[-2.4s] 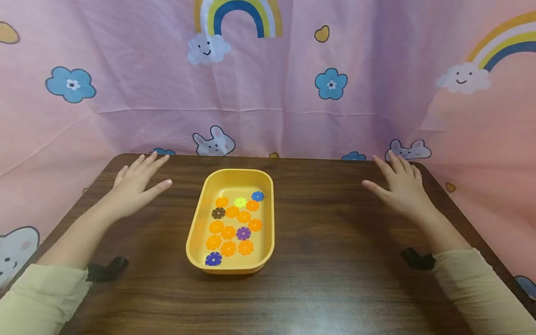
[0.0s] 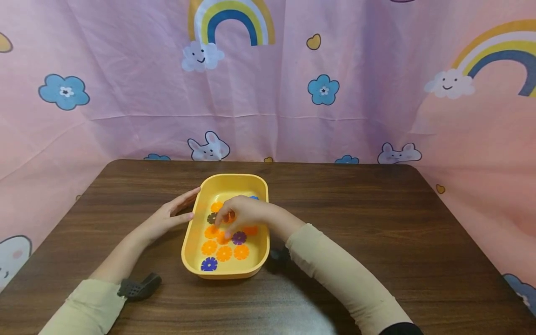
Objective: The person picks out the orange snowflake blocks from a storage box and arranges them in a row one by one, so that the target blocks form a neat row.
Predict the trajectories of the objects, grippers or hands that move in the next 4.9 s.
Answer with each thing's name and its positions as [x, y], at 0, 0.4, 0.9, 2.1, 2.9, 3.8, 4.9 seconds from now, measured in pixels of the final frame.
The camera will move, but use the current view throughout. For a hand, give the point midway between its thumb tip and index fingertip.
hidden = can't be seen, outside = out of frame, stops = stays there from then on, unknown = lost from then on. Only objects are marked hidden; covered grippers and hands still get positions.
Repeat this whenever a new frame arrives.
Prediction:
orange snowflake block: [224, 237] [224, 237] [223, 238] [222, 236] [225, 212] [264, 191] [286, 203]
right hand: [211, 232] [214, 234] [215, 236] [215, 232] [221, 207] [263, 188] [283, 202]

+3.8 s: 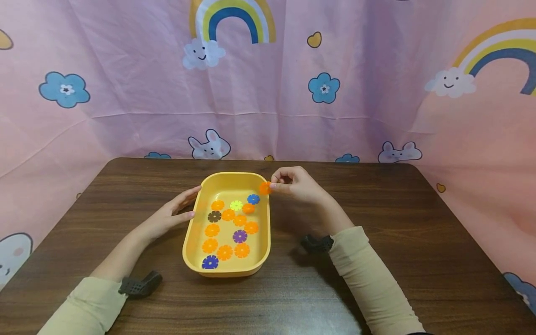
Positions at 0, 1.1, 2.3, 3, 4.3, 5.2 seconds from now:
orange snowflake block: [265, 189] [286, 201] [285, 207] stops
right hand: [264, 186] [283, 200] [279, 203] [274, 191] [217, 234] [216, 251]

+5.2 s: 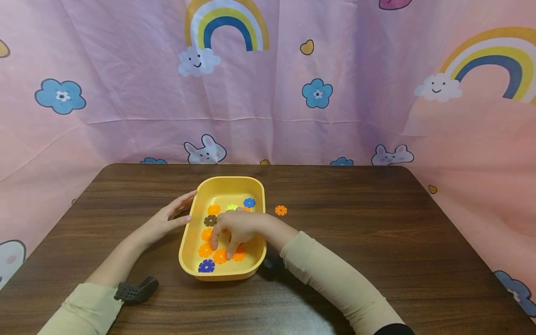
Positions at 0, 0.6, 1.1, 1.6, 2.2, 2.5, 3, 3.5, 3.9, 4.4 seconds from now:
orange snowflake block: [220, 256] [221, 256] [221, 256] [220, 249] [225, 226] [238, 214] [264, 205] [289, 203] [298, 207] [295, 211]
right hand: [213, 254] [213, 255] [212, 251] [213, 244] [221, 221] [235, 210] [261, 201] [286, 199] [292, 205] [288, 208]

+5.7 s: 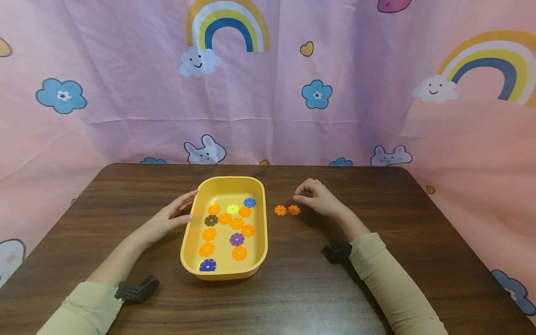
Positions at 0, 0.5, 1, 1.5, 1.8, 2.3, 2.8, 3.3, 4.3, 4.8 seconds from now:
orange snowflake block: [240, 253] [240, 253] [240, 253] [240, 253] [240, 253] [240, 253] [237, 252] [237, 252] [234, 248] [228, 241]
right hand: [286, 198] [269, 202] [243, 223] [232, 241] [231, 246] [233, 250] [230, 251] [229, 250] [226, 244] [222, 239]

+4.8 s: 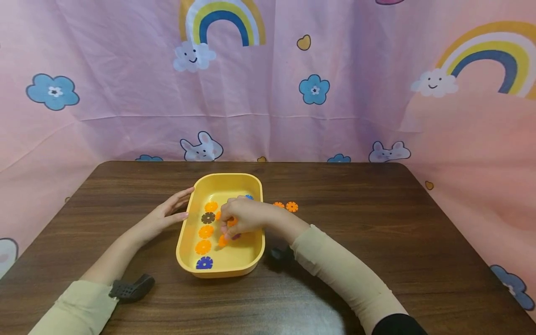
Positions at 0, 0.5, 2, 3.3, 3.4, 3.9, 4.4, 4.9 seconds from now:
orange snowflake block: [224, 239] [234, 222] [304, 204] stops
right hand: [219, 237] [229, 219] [298, 203] [299, 205] [299, 205] [299, 204] [295, 192] [268, 193]

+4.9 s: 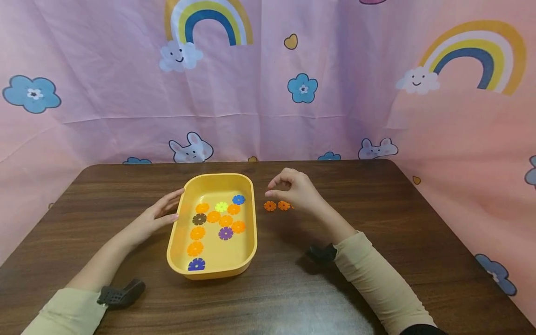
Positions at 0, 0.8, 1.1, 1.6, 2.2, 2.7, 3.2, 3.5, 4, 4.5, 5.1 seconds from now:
orange snowflake block: [195, 248] [195, 248] [195, 248] [195, 248] [195, 248] [195, 248] [193, 249] [194, 250] [197, 251] [199, 243] [204, 227]
right hand: [259, 192] [202, 218] [193, 228] [189, 239] [186, 245] [186, 246] [186, 248] [187, 247] [190, 243] [193, 235] [201, 222]

